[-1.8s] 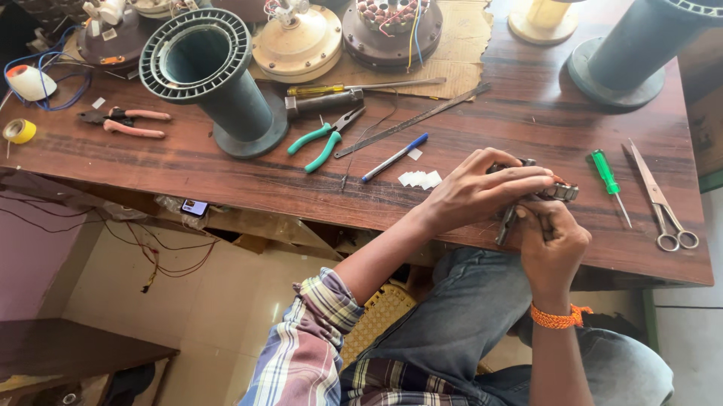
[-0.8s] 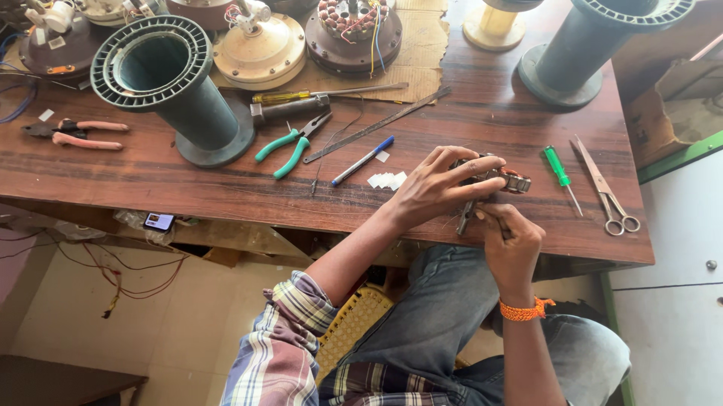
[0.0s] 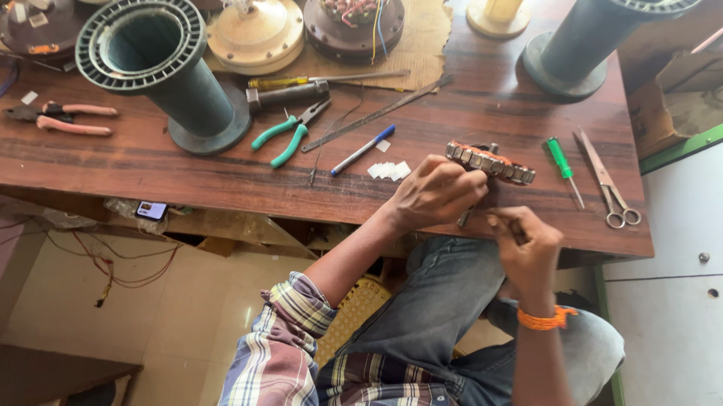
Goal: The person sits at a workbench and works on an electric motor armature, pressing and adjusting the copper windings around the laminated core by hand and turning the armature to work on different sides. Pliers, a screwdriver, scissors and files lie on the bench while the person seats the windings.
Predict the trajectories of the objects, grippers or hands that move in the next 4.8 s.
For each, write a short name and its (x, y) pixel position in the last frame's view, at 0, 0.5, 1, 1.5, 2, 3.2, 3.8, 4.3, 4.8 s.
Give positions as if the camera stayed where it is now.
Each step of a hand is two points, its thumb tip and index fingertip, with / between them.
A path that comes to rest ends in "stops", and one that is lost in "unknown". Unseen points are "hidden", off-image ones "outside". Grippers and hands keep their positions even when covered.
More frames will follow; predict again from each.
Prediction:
left hand: (473, 193)/(478, 188) (481, 175)/(476, 179) (483, 174)/(480, 179) (499, 181)/(504, 139) (491, 183)/(496, 134) (485, 183)/(476, 179) (483, 177)/(475, 181) (480, 179)/(472, 179) (491, 183)/(500, 137)
right hand: (492, 216)/(496, 212) (498, 148)/(500, 145) (514, 141)/(517, 141) (547, 158)/(550, 159) (518, 215)/(519, 210) (510, 186)/(513, 180) (501, 142)/(498, 140) (526, 143)/(528, 144) (529, 177)/(535, 172)

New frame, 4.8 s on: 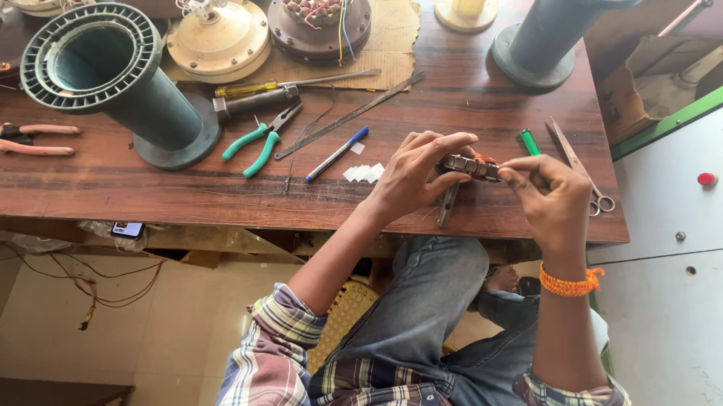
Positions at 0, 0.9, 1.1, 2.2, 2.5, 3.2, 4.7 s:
left hand: (466, 179)/(471, 133) (458, 187)/(471, 169) (456, 198)/(470, 187) (455, 170)/(454, 172) (453, 170)/(453, 172) (469, 184)/(475, 138) (454, 196)/(475, 188)
right hand: (503, 170)/(508, 166) (464, 203)/(465, 199) (467, 207)/(467, 204) (476, 140)/(475, 137) (490, 143)/(492, 139) (501, 193)/(500, 189) (474, 209)/(471, 200)

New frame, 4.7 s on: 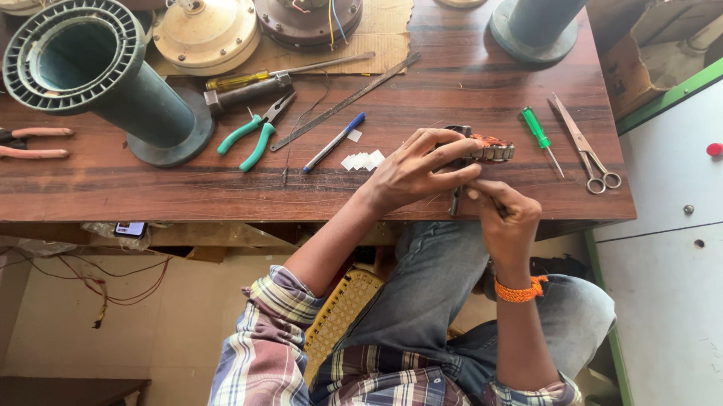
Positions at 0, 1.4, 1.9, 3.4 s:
left hand: (455, 179)/(476, 170) (469, 163)/(453, 147) (468, 164)/(453, 144) (450, 172)/(452, 127)
right hand: (477, 192)/(473, 182) (474, 113)/(475, 109) (525, 120)/(528, 117) (452, 201)/(452, 196)

